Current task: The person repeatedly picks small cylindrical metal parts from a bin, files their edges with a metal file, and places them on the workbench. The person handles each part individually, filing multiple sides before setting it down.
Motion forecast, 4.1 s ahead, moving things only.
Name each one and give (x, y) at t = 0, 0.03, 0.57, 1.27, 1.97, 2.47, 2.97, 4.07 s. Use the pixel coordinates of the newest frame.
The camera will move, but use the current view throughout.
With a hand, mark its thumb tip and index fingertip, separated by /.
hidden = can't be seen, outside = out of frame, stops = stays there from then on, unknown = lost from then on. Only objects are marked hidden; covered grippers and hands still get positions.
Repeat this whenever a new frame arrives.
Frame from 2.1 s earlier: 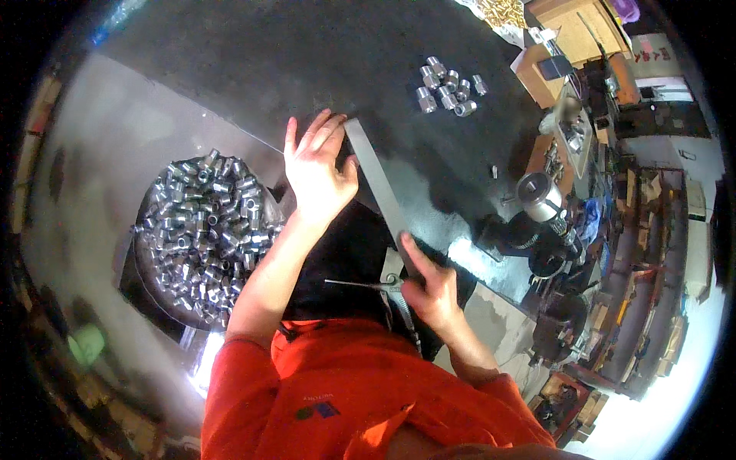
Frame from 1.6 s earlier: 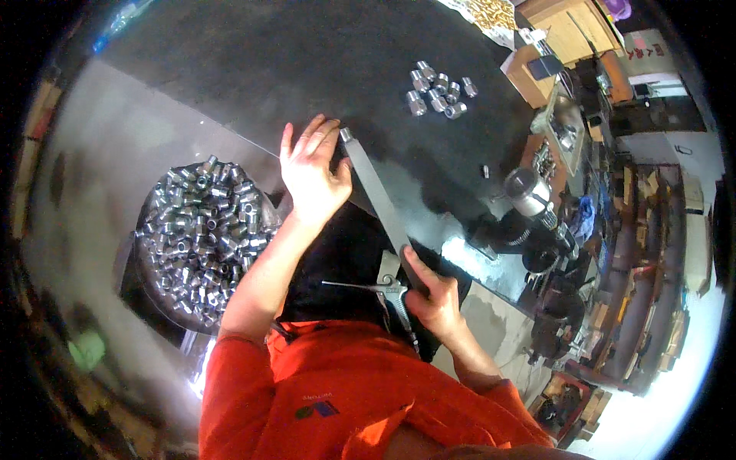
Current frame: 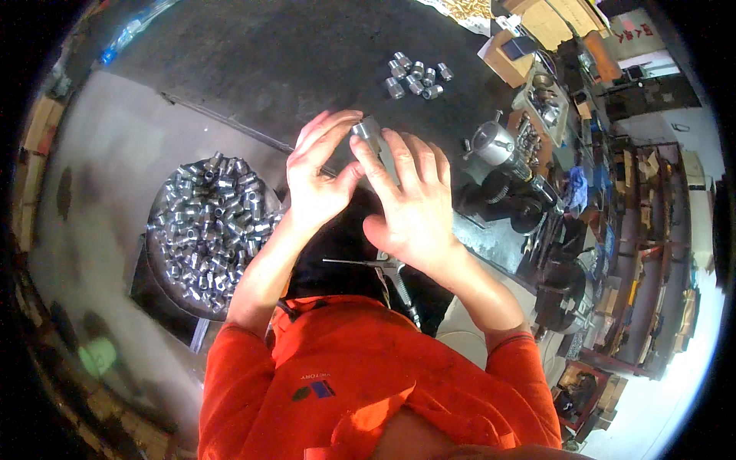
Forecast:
cylindrical steel fitting: (363, 135) (363, 134) (362, 136) (361, 135) (361, 124) (369, 103) (382, 82) (389, 77)
left hand: (370, 161)/(357, 122) (369, 160)/(358, 121) (371, 156)/(353, 117) (366, 153)/(353, 114) (368, 144)/(356, 109) (367, 118)/(361, 90) (385, 98)/(373, 75) (260, 200)/(253, 194)
right hand: (379, 210)/(357, 147) (378, 209)/(356, 146) (393, 226)/(377, 157) (387, 228)/(368, 158) (407, 240)/(392, 185) (420, 273)/(418, 226) (408, 257)/(409, 205) (415, 250)/(408, 200)

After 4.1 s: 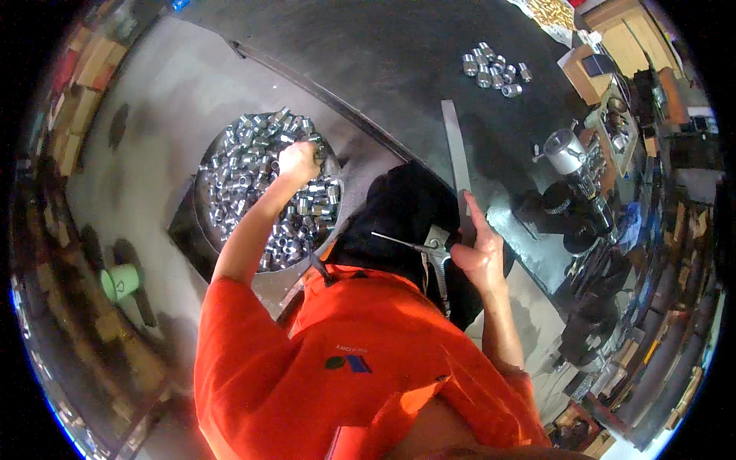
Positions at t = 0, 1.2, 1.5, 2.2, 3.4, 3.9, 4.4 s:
long flat metal file: (460, 168) (468, 164) (457, 155) (460, 157) (469, 154) (474, 148) (473, 149)
cylindrical steel fitting: hidden (435, 111) (434, 114) (437, 116) (432, 111) (447, 131) (456, 135)
left hand: (319, 161)/(313, 155) (434, 124)/(425, 97) (432, 127)/(427, 100) (432, 128)/(430, 102) (430, 126)/(423, 99) (443, 150)/(442, 107) (446, 157)/(450, 117)
right hand: (464, 244)/(469, 192) (470, 244)/(480, 193) (466, 233)/(470, 180) (468, 233)/(472, 178) (476, 225)/(480, 178) (473, 222)/(474, 146) (460, 223)/(455, 147)

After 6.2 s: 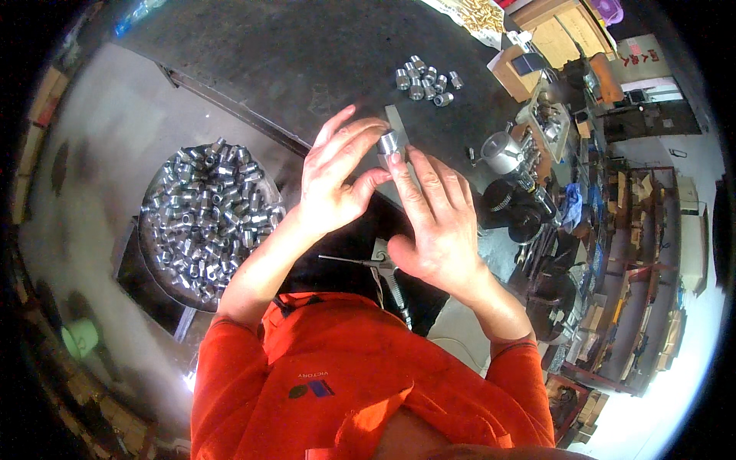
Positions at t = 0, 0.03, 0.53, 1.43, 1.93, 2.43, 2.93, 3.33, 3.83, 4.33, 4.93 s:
long flat metal file: (411, 168) (411, 168) (411, 167) (411, 171) (410, 173) (414, 175) (412, 177) (408, 174) (408, 171) (398, 162) (372, 164)
cylindrical steel fitting: (390, 147) (390, 147) (385, 139) (392, 71) stops
cylindrical steel fitting: hidden hidden hidden hidden hidden (306, 172) (365, 135) (358, 132) (362, 134) (367, 137) (345, 135)
left hand: (391, 173)/(385, 132) (391, 172)/(385, 132) (389, 165)/(376, 122) (357, 85)/(347, 53) (260, 204)/(256, 201) (309, 162)/(301, 159) (373, 127)/(370, 117) (353, 137)/(348, 117) (363, 149)/(357, 119) (365, 152)/(357, 124) (349, 145)/(341, 120)
right hand: (403, 233)/(394, 157) (404, 234)/(394, 157) (409, 242)/(398, 178) (420, 267)/(407, 228) (419, 275)/(405, 235) (443, 275)/(440, 237) (445, 278)/(446, 241) (426, 274)/(437, 218) (419, 249)/(428, 195) (420, 254)/(419, 205) (388, 245)/(393, 197)

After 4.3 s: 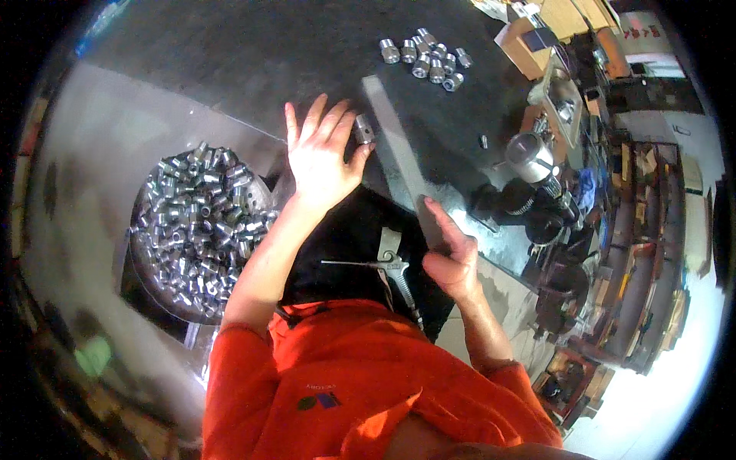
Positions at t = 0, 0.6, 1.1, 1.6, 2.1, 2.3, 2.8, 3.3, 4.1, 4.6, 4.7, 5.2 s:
long flat metal file: (401, 155) (372, 159) (435, 241) (520, 234) (513, 226) (514, 231) (515, 251) stops
small metal file: hidden hidden hidden hidden hidden hidden hidden (555, 186) (464, 275) (396, 163) (389, 160) (388, 164)
cylindrical steel fitting: (363, 129) (338, 128) (325, 120) (318, 114) (315, 115) (320, 115) (327, 121) (330, 123) (349, 126) (363, 132) stops
left hand: (363, 146)/(350, 115) (343, 139)/(331, 112) (336, 129)/(317, 108) (326, 124)/(313, 97) (323, 124)/(307, 98) (328, 126)/(311, 103) (334, 131)/(319, 106) (336, 133)/(321, 109) (354, 136)/(337, 110) (363, 147)/(351, 117) (362, 148)/(351, 118) (361, 155)/(354, 121)
right hand: (431, 256)/(427, 203) (396, 249)/(398, 196) (459, 331)/(464, 312) (487, 295)/(500, 272) (486, 289)/(497, 267) (488, 289)/(498, 268) (541, 202)/(540, 193) (539, 203)/(540, 198) (458, 314)/(461, 270) (404, 215)/(393, 153) (398, 211)/(386, 153) (394, 213)/(384, 155)

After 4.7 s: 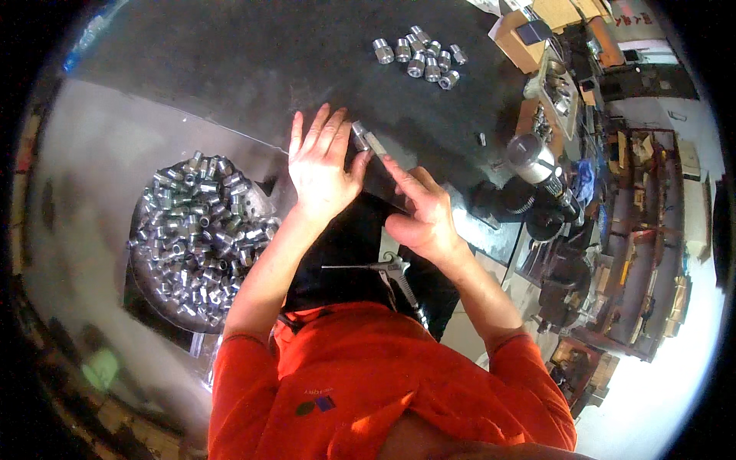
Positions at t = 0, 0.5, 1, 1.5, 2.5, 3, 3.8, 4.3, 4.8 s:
small metal file: (389, 163) (388, 167) (383, 169) (388, 168) (402, 201) (375, 164) (404, 150) (390, 180) (426, 184)
cylindrical steel fitting: (361, 136) (363, 138) (363, 138) (363, 140) (363, 137) (358, 137) (365, 150) (368, 148) (393, 93)
left hand: (361, 151)/(349, 121) (361, 158)/(352, 124) (356, 159)/(352, 126) (357, 162)/(353, 127) (358, 150)/(351, 122) (351, 156)/(348, 123) (364, 166)/(357, 132) (364, 170)/(361, 134) (397, 109)/(385, 78)
right hand: (400, 214)/(386, 157) (395, 216)/(384, 159) (390, 208)/(377, 159) (394, 202)/(382, 157) (420, 234)/(402, 195) (385, 198)/(372, 151) (412, 189)/(399, 137) (406, 204)/(370, 155) (437, 217)/(425, 179)

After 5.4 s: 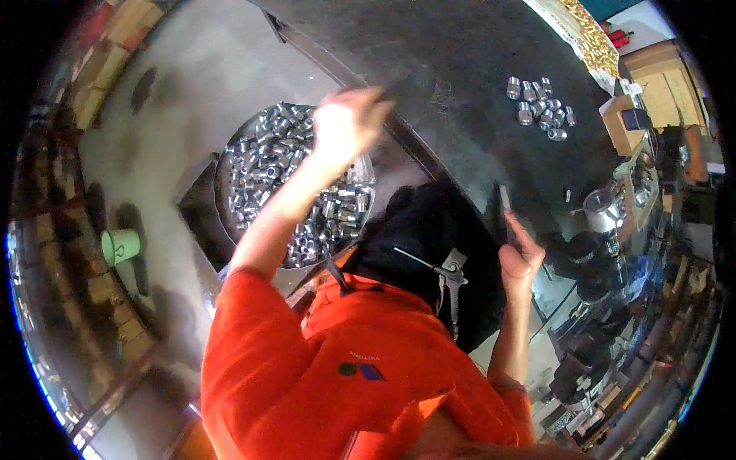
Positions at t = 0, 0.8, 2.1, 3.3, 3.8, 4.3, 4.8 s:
small metal file: (508, 214) (492, 211) (496, 203) (475, 171) (479, 179) (472, 164) (475, 170)
left hand: (387, 105)/(380, 91) (292, 156)/(288, 142) (457, 156)/(470, 128) (457, 164)/(466, 134) stops
right hand: (509, 248)/(512, 211) (482, 243)/(490, 203) (488, 236)/(497, 196) (468, 212)/(478, 159) (477, 219)/(481, 170) (468, 207)/(477, 156) (470, 206)/(479, 158)

